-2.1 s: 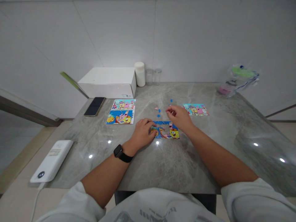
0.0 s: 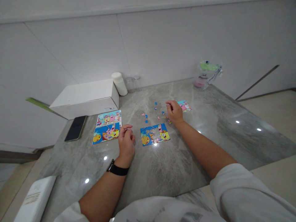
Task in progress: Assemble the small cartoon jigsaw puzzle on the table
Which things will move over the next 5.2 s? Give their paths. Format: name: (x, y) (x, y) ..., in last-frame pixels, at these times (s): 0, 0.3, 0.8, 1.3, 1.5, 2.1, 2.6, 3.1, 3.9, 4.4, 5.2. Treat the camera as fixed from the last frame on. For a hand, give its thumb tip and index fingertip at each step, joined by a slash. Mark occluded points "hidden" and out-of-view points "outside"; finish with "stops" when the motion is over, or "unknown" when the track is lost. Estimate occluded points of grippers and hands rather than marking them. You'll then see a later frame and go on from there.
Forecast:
blue puzzle piece: (156, 103) (156, 103) (156, 103) (156, 103) (156, 103) (157, 103) (163, 106) (155, 112) (149, 125) (150, 126) (145, 129)
left hand: (131, 129)/(130, 127) (125, 128)/(130, 128) (120, 128)/(131, 130) (120, 129)/(131, 131) (120, 129)/(132, 132) (121, 129)/(133, 132) (121, 130)/(132, 132) (134, 128)/(133, 126) (146, 126)/(146, 127) (143, 126)/(146, 126) (146, 136)/(140, 130)
right hand: (169, 105)/(165, 104) (170, 104)/(167, 102) (173, 113)/(171, 110) (173, 109)/(171, 108) (167, 106)/(165, 103) (159, 104)/(156, 104) (165, 110)/(163, 109) (155, 112)/(156, 111) (150, 125)/(150, 123) (151, 126)/(149, 126) (147, 128)/(146, 130)

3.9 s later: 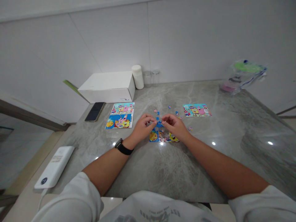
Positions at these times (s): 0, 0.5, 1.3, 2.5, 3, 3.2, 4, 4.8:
blue puzzle piece: (160, 122) (160, 124) (154, 126) (155, 125) (155, 126) (155, 126) (159, 127) hidden
left hand: (156, 123)/(156, 124) (153, 122)/(156, 122) (154, 133)/(150, 126) (154, 134)/(153, 132) (154, 134)/(153, 130) (154, 134)/(154, 129) (155, 133)/(156, 130) (154, 139)/(154, 128)
right hand: (161, 123)/(161, 121) (162, 123)/(160, 123) (157, 125)/(155, 127) (157, 127)/(153, 124) (158, 128)/(154, 125) (158, 127)/(154, 123) (166, 111)/(162, 107) (177, 140)/(174, 131)

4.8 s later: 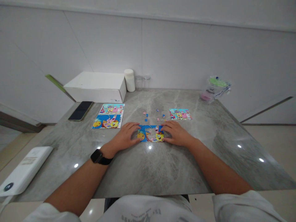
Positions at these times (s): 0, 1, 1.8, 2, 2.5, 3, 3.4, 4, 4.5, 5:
blue puzzle piece: (146, 120) (146, 120) (146, 120) (146, 120) (148, 120) (148, 117) (146, 121) (146, 127) stops
left hand: (141, 138)/(142, 129) (139, 138)/(141, 128) (131, 125)/(132, 122) (131, 125)/(131, 122) (130, 125)/(131, 122) (139, 127)/(140, 125) (143, 136)/(145, 133) (144, 141)/(147, 136) (145, 142)/(148, 136) (145, 143)/(148, 136)
right hand: (163, 140)/(160, 132) (160, 140)/(157, 130) (162, 124)/(159, 123) (153, 121)/(150, 120) (150, 121)/(149, 120) (150, 118)/(150, 117) (148, 122)/(147, 122) (148, 128)/(146, 128) stops

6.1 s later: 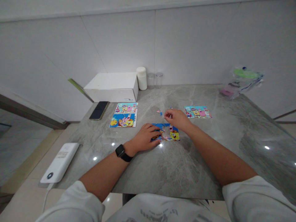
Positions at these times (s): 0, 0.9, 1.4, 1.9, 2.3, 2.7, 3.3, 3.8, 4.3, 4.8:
left hand: (161, 142)/(164, 135) (150, 125)/(153, 125) (148, 123)/(149, 123) stops
right hand: (165, 118)/(164, 118) (190, 120)/(187, 117) (194, 126)/(193, 124) (191, 129)/(189, 128) (184, 125)/(183, 124) (186, 126)/(186, 126) (188, 124)/(185, 124) (188, 125)/(186, 125) (188, 125)/(185, 125) (189, 123)/(186, 122)

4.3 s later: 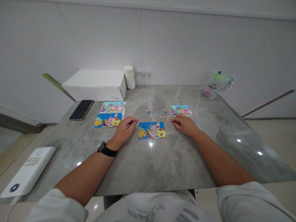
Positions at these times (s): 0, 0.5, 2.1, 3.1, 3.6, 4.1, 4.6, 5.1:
pink puzzle piece: (146, 110) (146, 110) (145, 110) (163, 121) (159, 126) (155, 127) stops
left hand: (135, 122)/(138, 122) (135, 122)/(138, 122) (134, 123)/(135, 117) (152, 127)/(153, 122) (155, 130)/(157, 126) (154, 129)/(154, 126) (155, 131)/(155, 127) (152, 132)/(154, 130)
right hand: (174, 123)/(172, 123) (175, 121)/(172, 120) (144, 113)/(145, 110) (162, 123)/(162, 120) (158, 128)/(158, 125) (165, 124)/(163, 124) (163, 130)/(161, 130) (162, 131)/(159, 130)

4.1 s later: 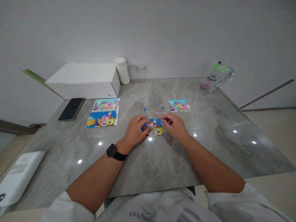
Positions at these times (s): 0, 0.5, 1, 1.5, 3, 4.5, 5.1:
left hand: (151, 127)/(151, 124) (151, 129)/(151, 124) (149, 130)/(151, 127) (150, 128)/(150, 126) (152, 132)/(155, 127) (129, 116)/(134, 115) (134, 118)/(138, 117)
right hand: (162, 121)/(160, 121) (159, 127)/(158, 127) (159, 128)/(156, 127) (158, 128)/(156, 127) (158, 128)/(156, 127) (174, 113)/(169, 111) (167, 114)/(166, 114)

